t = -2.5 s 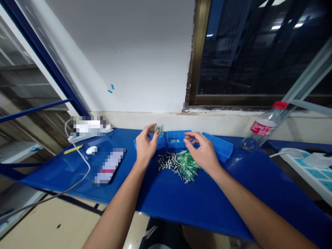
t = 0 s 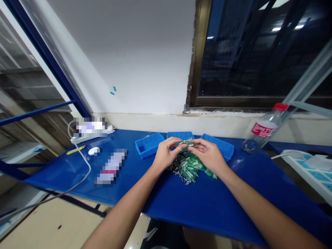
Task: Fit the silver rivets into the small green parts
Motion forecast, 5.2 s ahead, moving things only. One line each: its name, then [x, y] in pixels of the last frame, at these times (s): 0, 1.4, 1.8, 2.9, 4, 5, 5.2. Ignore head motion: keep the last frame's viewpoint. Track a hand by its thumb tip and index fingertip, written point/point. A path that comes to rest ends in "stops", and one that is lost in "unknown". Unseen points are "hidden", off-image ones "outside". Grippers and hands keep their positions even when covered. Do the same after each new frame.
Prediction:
small green translucent part: [187, 143] [190, 143] [168, 135] [153, 145] stops
left hand: [186, 146]/[185, 143] [185, 146]/[186, 142] [167, 137]/[169, 133] [182, 148]/[182, 138] [188, 157]/[191, 147] [189, 156]/[192, 148] [184, 148]/[186, 144]
right hand: [189, 149]/[189, 144] [189, 148]/[190, 146] [194, 142]/[192, 142] [190, 149]/[185, 150] [191, 146]/[193, 135] [192, 143]/[190, 143] [193, 141]/[190, 148]

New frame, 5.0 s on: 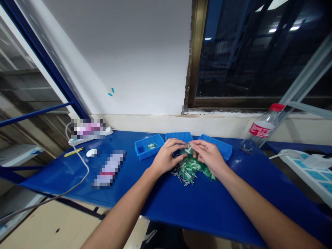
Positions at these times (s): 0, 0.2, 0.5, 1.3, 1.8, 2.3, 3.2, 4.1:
small green translucent part: [188, 149] [187, 146] [185, 146] [184, 146] [184, 145] [186, 148] [160, 132] hidden
left hand: [187, 157]/[190, 149] [182, 149]/[184, 145] [184, 150]/[184, 140] [182, 149]/[186, 146] [185, 153]/[187, 140] [181, 151]/[186, 146] [157, 134]/[157, 130] [179, 143]/[175, 145]
right hand: [190, 144]/[189, 144] [191, 142]/[188, 149] [187, 148]/[186, 149] [191, 143]/[185, 145] [188, 147]/[188, 149] [190, 143]/[190, 151] [192, 143]/[191, 149] [194, 155]/[194, 154]

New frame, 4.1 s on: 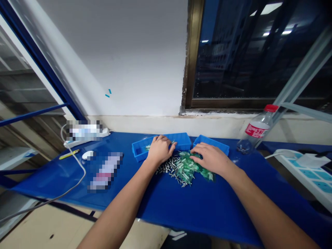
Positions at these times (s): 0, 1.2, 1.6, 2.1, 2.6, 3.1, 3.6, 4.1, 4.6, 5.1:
small green translucent part: [148, 147] [148, 147] [148, 147] [148, 147] [148, 147] [148, 147] [148, 147] [151, 145] [153, 143] [154, 142]
small green translucent part: hidden [186, 148] [187, 152] [185, 148] [184, 144] [182, 145] [182, 145] [172, 143] stops
left hand: [177, 144]/[173, 146] [186, 154]/[183, 140] [190, 161]/[191, 148] [185, 152]/[187, 148] [185, 149]/[182, 139] [184, 149]/[185, 145] [178, 147]/[181, 142] [154, 140]/[157, 136] [151, 144]/[155, 142] [152, 142]/[154, 139]
right hand: [192, 156]/[191, 156] [187, 151]/[187, 143] [189, 149]/[191, 138] [193, 143]/[190, 142] [189, 148]/[189, 146] [188, 147]/[188, 144] [189, 147]/[188, 145] [191, 149]/[188, 149] stops

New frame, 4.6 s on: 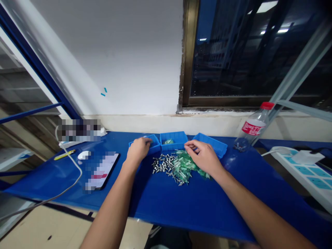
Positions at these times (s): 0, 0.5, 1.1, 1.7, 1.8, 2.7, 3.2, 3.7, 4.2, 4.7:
small green translucent part: [149, 143] [151, 141] [175, 139] hidden hidden hidden hidden hidden hidden hidden
left hand: [148, 143]/[152, 141] [149, 141]/[151, 139] [172, 141]/[170, 134] [149, 154]/[150, 151] [149, 154]/[150, 152] [172, 136]/[171, 138] [175, 144]/[179, 145] [178, 149]/[179, 143] [177, 149]/[179, 147] [176, 150]/[178, 144]
right hand: [187, 147]/[185, 148] [188, 147]/[185, 149] [188, 147]/[185, 148] [169, 142]/[168, 137] [166, 141]/[166, 139] [174, 159]/[170, 163] [180, 148]/[176, 148] stops

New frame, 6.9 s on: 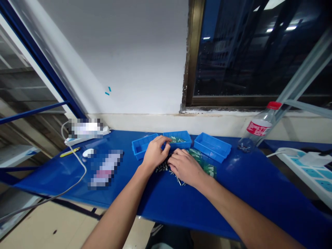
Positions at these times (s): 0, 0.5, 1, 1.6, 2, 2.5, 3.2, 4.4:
silver rivet: hidden hidden hidden [180, 144] [181, 144] [179, 146] [180, 145] [158, 138]
left hand: [168, 143]/[173, 142] [168, 144]/[173, 142] [169, 144]/[173, 142] [180, 147]/[181, 144] [181, 148]/[181, 143] [178, 149]/[180, 146] [180, 149]/[181, 149] [159, 139]/[163, 136]
right hand: [170, 164]/[171, 168] [166, 170]/[167, 168] [166, 167]/[166, 168] [184, 146]/[181, 146] [184, 149]/[179, 143] [183, 148]/[179, 148] stops

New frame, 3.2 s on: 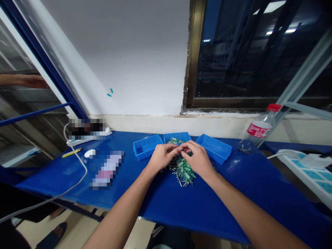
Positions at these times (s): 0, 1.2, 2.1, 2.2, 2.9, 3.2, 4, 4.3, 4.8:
silver rivet: [181, 147] [159, 139] hidden hidden hidden hidden hidden hidden hidden
small green translucent part: hidden hidden hidden [181, 148] [176, 141] [179, 141] [183, 145] stops
left hand: [181, 150]/[182, 150] [160, 140]/[164, 137] [174, 149]/[180, 148] [177, 150]/[182, 147] [181, 150]/[178, 137] [182, 150]/[177, 138] [182, 154]/[185, 146] [178, 147]/[181, 144] [182, 151]/[181, 140]
right hand: [183, 150]/[179, 150] [183, 149]/[179, 148] [184, 151]/[182, 151] [186, 148]/[183, 148] [181, 147]/[182, 139] [183, 145]/[184, 140] [185, 143]/[187, 136] [186, 141]/[183, 143] [184, 144]/[184, 143]

